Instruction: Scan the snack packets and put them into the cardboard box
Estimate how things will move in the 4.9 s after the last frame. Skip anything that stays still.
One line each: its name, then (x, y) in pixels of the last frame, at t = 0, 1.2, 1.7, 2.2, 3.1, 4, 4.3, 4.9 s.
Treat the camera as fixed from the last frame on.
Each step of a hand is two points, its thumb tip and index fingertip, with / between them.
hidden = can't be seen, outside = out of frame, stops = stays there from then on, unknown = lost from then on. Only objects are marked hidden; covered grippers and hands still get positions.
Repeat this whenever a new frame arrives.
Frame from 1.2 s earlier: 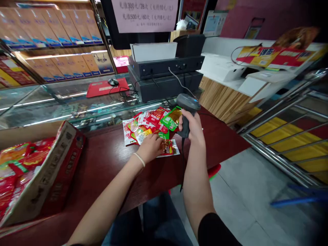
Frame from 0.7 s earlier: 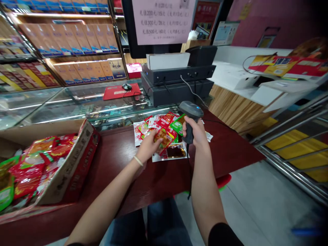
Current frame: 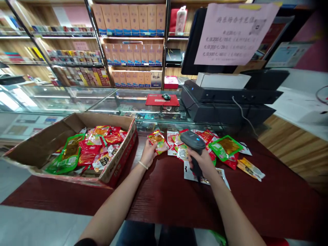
dark grey barcode scanner: (194, 146) (192, 149) (191, 150) (210, 144) (256, 148) (200, 145) (183, 150) (186, 148)
red and yellow snack packet: (158, 141) (157, 134) (105, 138) hidden hidden hidden hidden hidden
white snack packet with dark window: (208, 178) (208, 178) (208, 178) (208, 178) (214, 177) (160, 144) stops
left hand: (160, 142)/(154, 138) (157, 139)/(154, 135) (97, 129)/(95, 121) (130, 130)/(133, 124) (209, 181)/(208, 167) (160, 145)/(159, 143) stops
right hand: (186, 148)/(190, 155) (185, 152)/(188, 161) (184, 152)/(188, 162) (202, 146)/(204, 155) (247, 146)/(248, 153) (193, 149)/(195, 147) (179, 156)/(181, 148) (181, 155)/(185, 152)

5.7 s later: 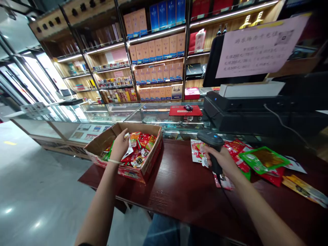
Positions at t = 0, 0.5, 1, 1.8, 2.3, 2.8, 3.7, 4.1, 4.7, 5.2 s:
dark grey barcode scanner: (211, 146) (236, 143) (259, 148) (209, 155) (210, 158) (214, 151) (201, 147) (227, 156) (272, 173) (230, 149)
white snack packet with dark window: (128, 146) (112, 149) stops
small yellow snack packet: (205, 161) (205, 161) (213, 161) (182, 148) (182, 148) (183, 147) hidden hidden hidden hidden
small pink snack packet: (223, 182) (223, 182) (223, 182) (223, 182) (223, 182) (223, 182) (223, 182) (223, 182) (225, 179) (186, 143)
left hand: (129, 136)/(128, 128) (178, 140)/(179, 135) (215, 163)/(215, 157) (185, 148)/(183, 145) (185, 148)/(183, 145) (188, 147)/(184, 144) (134, 139)/(136, 134) (184, 155)/(186, 152) (228, 190)/(229, 181) (182, 141)/(185, 142)
right hand: (204, 147)/(205, 150) (228, 147)/(229, 149) (248, 149)/(252, 155) (208, 162)/(208, 151) (206, 165)/(206, 159) (209, 157)/(214, 161) (192, 150)/(197, 157) (219, 159)/(226, 168) (260, 175)/(268, 184) (223, 154)/(230, 164)

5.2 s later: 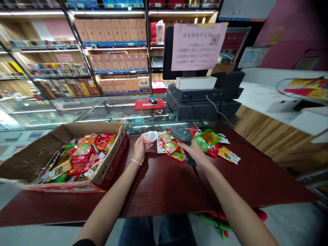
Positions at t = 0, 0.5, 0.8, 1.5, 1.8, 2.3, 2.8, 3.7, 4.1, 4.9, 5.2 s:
dark grey barcode scanner: (182, 137) (170, 142) (169, 144) (166, 150) (168, 147) (169, 143) (165, 140) (208, 131) (217, 130) (198, 131) (183, 137)
small pink snack packet: (149, 137) (146, 139) (152, 141) (145, 145) (146, 145) (130, 135) hidden hidden hidden hidden hidden
long red snack packet: hidden hidden hidden hidden hidden hidden hidden (186, 135) (191, 133) (170, 139) (151, 146)
left hand: (145, 136)/(147, 137) (147, 141)/(145, 139) (148, 141)/(145, 138) (144, 140)/(144, 139) (144, 140)/(144, 140) (124, 130)/(123, 128) (79, 132)/(78, 128) (179, 140)/(180, 137) (191, 135)/(191, 130) (166, 141)/(164, 143) (147, 144)/(144, 142)
right hand: (176, 142)/(183, 150) (165, 147)/(169, 151) (164, 150)/(169, 151) (164, 158)/(163, 150) (165, 154)/(166, 148) (164, 148)/(170, 151) (160, 145)/(165, 150) (201, 131)/(204, 139) (210, 131)/(211, 138) (191, 133)/(194, 140) (177, 139)/(181, 145)

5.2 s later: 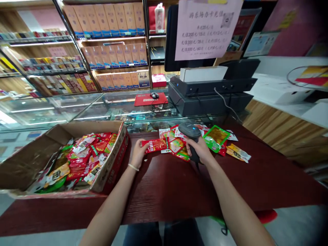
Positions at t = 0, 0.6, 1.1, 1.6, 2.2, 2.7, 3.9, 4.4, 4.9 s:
dark grey barcode scanner: (190, 135) (185, 137) (182, 138) (174, 145) (181, 138) (184, 140) (230, 128) (229, 129) (205, 131)
long red snack packet: (155, 146) (160, 147) (150, 141) (151, 141) (151, 132) (78, 135) (70, 147) stops
white and red snack packet: hidden hidden (193, 132) (193, 132) (193, 132) (193, 132) (193, 132) (191, 137) (172, 142)
left hand: (150, 144)/(147, 141) (157, 151)/(158, 147) (151, 143)/(148, 139) (149, 145)/(149, 140) (146, 139)/(146, 132) (70, 144)/(71, 134) (194, 136)/(198, 132) (192, 141)/(190, 137) (169, 155)/(164, 144)
right hand: (184, 138)/(188, 144) (179, 140)/(184, 147) (176, 143)/(180, 146) (170, 154)/(172, 149) (175, 145)/(179, 148) (176, 144)/(182, 149) (221, 128)/(222, 135) (221, 128)/(222, 134) (197, 133)/(199, 140)

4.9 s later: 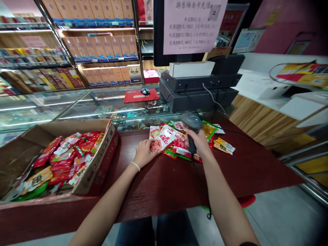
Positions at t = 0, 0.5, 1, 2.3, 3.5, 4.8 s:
dark grey barcode scanner: (192, 126) (175, 134) (174, 133) (165, 138) (183, 129) (190, 127)
white and red snack packet: (162, 139) (143, 134) (132, 135) (130, 135) (90, 150) (90, 150)
white and red snack packet: hidden hidden hidden (163, 132) (163, 132) (156, 143)
left hand: (159, 151)/(154, 141) (142, 139)/(139, 138) (129, 133)/(138, 137) (139, 137)/(139, 140) (141, 137)/(144, 132) (157, 146)/(152, 135)
right hand: (184, 129)/(187, 136) (169, 136)/(172, 141) (168, 137)/(170, 140) (161, 145)/(164, 144) (176, 132)/(180, 135) (182, 129)/(186, 131)

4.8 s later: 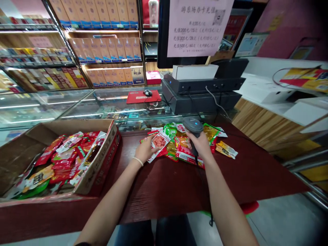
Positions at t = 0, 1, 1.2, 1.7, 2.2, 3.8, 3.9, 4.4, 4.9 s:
dark grey barcode scanner: (193, 130) (183, 132) (184, 132) (169, 139) (176, 137) (184, 133) (184, 133) (181, 134) hidden
white and red snack packet: (158, 145) (139, 136) (139, 135) (149, 137) (147, 127) (78, 147) stops
red snack packet with white label: (162, 152) (162, 152) (162, 152) (162, 152) (162, 152) (157, 142) (157, 142) (153, 141) (144, 134)
left hand: (159, 148)/(154, 137) (138, 134)/(149, 137) (146, 137)/(148, 134) (150, 142)/(148, 143) (145, 135)/(148, 135) (166, 154)/(161, 139) (164, 155)/(161, 141) (152, 144)/(153, 140) (141, 137)/(141, 136)
right hand: (185, 131)/(189, 134) (176, 136)/(181, 139) (176, 136)/(181, 139) (166, 148)/(169, 145) (169, 141)/(174, 143) (177, 135)/(180, 142) stops

